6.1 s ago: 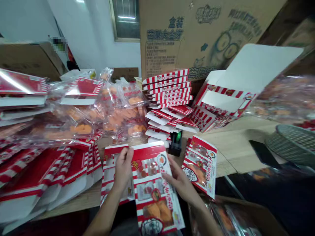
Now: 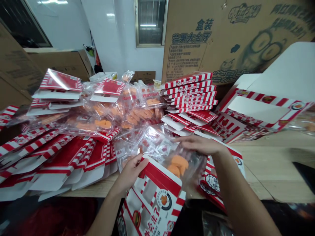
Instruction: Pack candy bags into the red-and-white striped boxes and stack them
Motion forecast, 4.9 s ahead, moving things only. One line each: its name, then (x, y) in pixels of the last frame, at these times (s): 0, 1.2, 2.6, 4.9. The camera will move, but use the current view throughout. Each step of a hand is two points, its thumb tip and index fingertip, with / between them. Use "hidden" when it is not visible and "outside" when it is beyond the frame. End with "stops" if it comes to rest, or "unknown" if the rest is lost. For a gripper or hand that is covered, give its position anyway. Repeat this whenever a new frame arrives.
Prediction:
red-and-white striped box: (150, 203) (165, 211) (144, 193) (140, 182)
clear candy bag: hidden (147, 146) (152, 141) (220, 148)
left hand: (148, 159)/(147, 165) (157, 175)/(156, 180) (125, 154)/(125, 153) unknown
right hand: (180, 148)/(172, 146) (184, 137)/(182, 127) (165, 141)/(166, 142) (223, 156)/(223, 153)

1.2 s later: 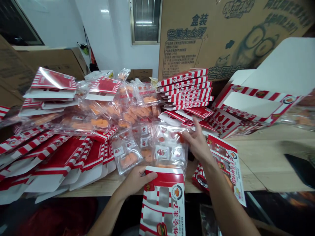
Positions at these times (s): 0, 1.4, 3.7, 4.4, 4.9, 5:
red-and-white striped box: (163, 206) (143, 190) (138, 179) stops
clear candy bag: (145, 144) (150, 139) (216, 143) (166, 149) (208, 132) (217, 134)
left hand: (155, 172)/(154, 176) (123, 153)/(123, 152) unknown
right hand: (181, 133)/(180, 124) (162, 138)/(163, 139) (219, 151)/(219, 148) (188, 141)/(180, 134) (196, 138)/(199, 132) (204, 139)/(209, 132)

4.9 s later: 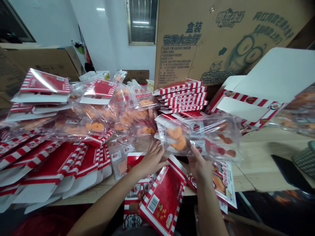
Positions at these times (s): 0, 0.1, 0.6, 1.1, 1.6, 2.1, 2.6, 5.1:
clear candy bag: (202, 138) (211, 140) (253, 148) (192, 132) (167, 142) (160, 142) (153, 146) hidden
red-and-white striped box: (165, 195) (165, 195) (165, 200) (156, 202) (147, 204) (146, 205) (145, 206) (245, 178)
left hand: (168, 161)/(167, 145) (168, 159)/(168, 147) (196, 186)/(182, 175) unknown
right hand: (191, 143)/(194, 137) (199, 144)/(203, 137) (224, 146)/(236, 141) (185, 138)/(186, 135) (173, 153)/(170, 148) (167, 131)/(173, 119) (163, 144)/(162, 132) (250, 175)/(248, 171)

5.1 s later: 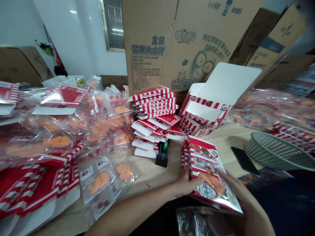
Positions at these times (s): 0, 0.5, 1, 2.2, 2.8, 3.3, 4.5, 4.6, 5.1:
red-and-white striped box: hidden hidden (168, 130) (88, 186) (42, 202) (72, 229) outside outside outside
clear candy bag: (100, 185) (100, 185) (100, 185) hidden (107, 170) (130, 135) (125, 148) (120, 153) hidden
right hand: (213, 171)/(213, 166) (223, 164)/(222, 162) (180, 141)/(194, 128) outside/(51, 216) (99, 173)/(102, 171) (137, 150)/(140, 151) (133, 132)/(138, 119) (128, 142)/(126, 137) (126, 183)/(127, 184)

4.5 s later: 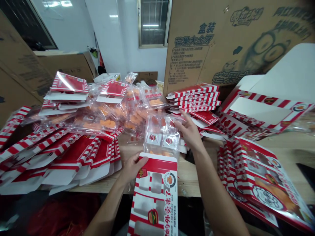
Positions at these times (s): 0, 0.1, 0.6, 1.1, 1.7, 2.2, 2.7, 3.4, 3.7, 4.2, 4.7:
red-and-white striped box: (155, 200) (153, 198) (151, 198) (175, 192) (167, 182) stops
clear candy bag: (157, 158) (157, 158) (157, 158) (146, 174) (162, 155) (238, 143) (280, 147) (181, 143) (179, 142) (183, 143) (176, 141)
red-and-white striped box: hidden hidden hidden hidden (197, 85) (201, 86) (154, 159) (185, 203) (178, 201) (163, 197) (165, 201)
left hand: (148, 157)/(146, 160) (143, 155)/(140, 161) (140, 153)/(137, 162) (140, 161)/(138, 163) (156, 127)/(153, 130) (179, 88)/(179, 88) (167, 130)/(166, 133) (159, 169)/(164, 161) (175, 174)/(175, 167) (155, 153)/(153, 155) (159, 161)/(159, 166)
right hand: (174, 122)/(178, 111) (169, 131)/(166, 126) (165, 165)/(165, 167) (182, 156)/(183, 162) (179, 148)/(179, 140) (234, 155)/(224, 150) (233, 141)/(234, 138) (188, 155)/(185, 151) (182, 150)/(179, 145) (188, 158)/(183, 154) (191, 129)/(191, 121)

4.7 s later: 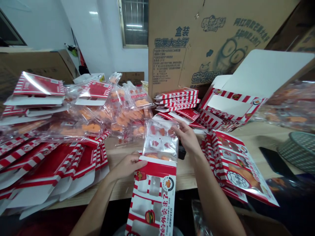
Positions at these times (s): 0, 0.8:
red-and-white striped box: (153, 200) (144, 192)
left hand: (146, 161)/(146, 166) (136, 160)/(131, 155)
right hand: (174, 127)/(174, 119) (164, 171)/(164, 163)

